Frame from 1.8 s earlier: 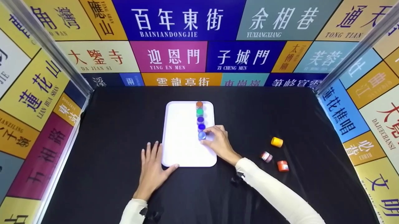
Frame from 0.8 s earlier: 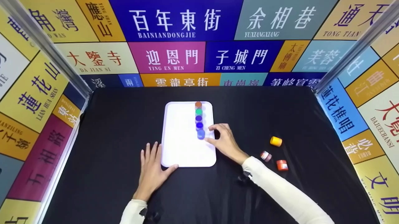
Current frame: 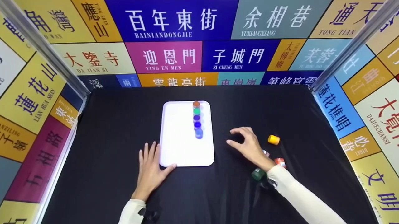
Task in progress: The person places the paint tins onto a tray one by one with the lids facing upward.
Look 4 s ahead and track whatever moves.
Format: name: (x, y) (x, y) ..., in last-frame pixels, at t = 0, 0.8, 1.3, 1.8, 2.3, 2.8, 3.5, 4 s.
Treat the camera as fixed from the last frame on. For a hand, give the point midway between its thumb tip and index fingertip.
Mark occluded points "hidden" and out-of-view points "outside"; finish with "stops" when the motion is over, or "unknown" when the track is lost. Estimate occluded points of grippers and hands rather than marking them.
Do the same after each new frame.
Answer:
dark red paint tin: (266, 154) (266, 154) (266, 154) (266, 154) (266, 156) (266, 156) (264, 156) (257, 149)
right hand: (233, 134) (246, 150) (252, 156) (264, 152) (269, 155) (270, 156) (269, 156) (261, 147)

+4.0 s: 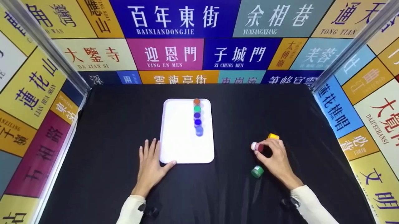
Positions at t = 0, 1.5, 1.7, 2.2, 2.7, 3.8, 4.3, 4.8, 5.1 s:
dark red paint tin: (257, 147) (211, 141) (208, 141) (202, 139) stops
right hand: (261, 145) (215, 139) (212, 139) (206, 137) (203, 137) (230, 128) (257, 126) (274, 129) (277, 131)

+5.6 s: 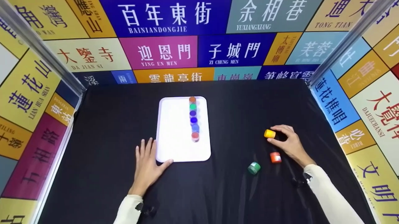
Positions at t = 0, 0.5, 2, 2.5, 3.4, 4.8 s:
yellow paint tin: (270, 134) (270, 134) (269, 134) (269, 134) (271, 133) (230, 139)
right hand: (274, 132) (273, 133) (274, 133) (273, 132) (274, 131) (232, 138)

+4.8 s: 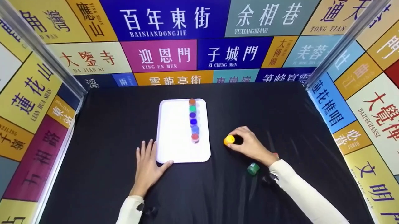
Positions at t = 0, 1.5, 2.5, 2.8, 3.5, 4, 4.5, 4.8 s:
yellow paint tin: (229, 140) (197, 146) stops
right hand: (231, 139) (202, 144) (223, 141) (240, 139) (263, 144) (270, 148) (274, 152) (275, 155)

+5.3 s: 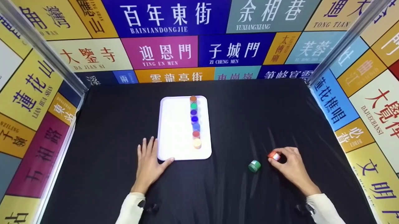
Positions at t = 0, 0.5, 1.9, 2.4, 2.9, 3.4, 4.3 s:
orange paint tin: (274, 156) (264, 151) (208, 149) (199, 150) stops
right hand: (275, 153) (266, 148) (211, 147) (203, 148) (201, 149) (204, 150) (233, 153)

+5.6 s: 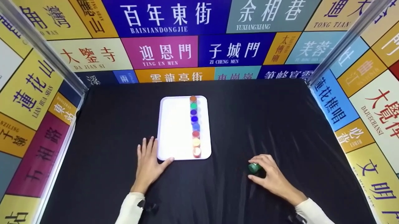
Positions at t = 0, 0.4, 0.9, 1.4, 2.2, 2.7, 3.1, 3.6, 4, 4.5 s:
dark green paint tin: (254, 167) (254, 166) (250, 162) (239, 152) (219, 140) (209, 133) (207, 130) (204, 128) stops
right hand: (253, 166) (255, 164) (250, 160) (240, 150) (221, 139) (212, 132) (210, 128) (207, 126) (207, 125) (210, 126)

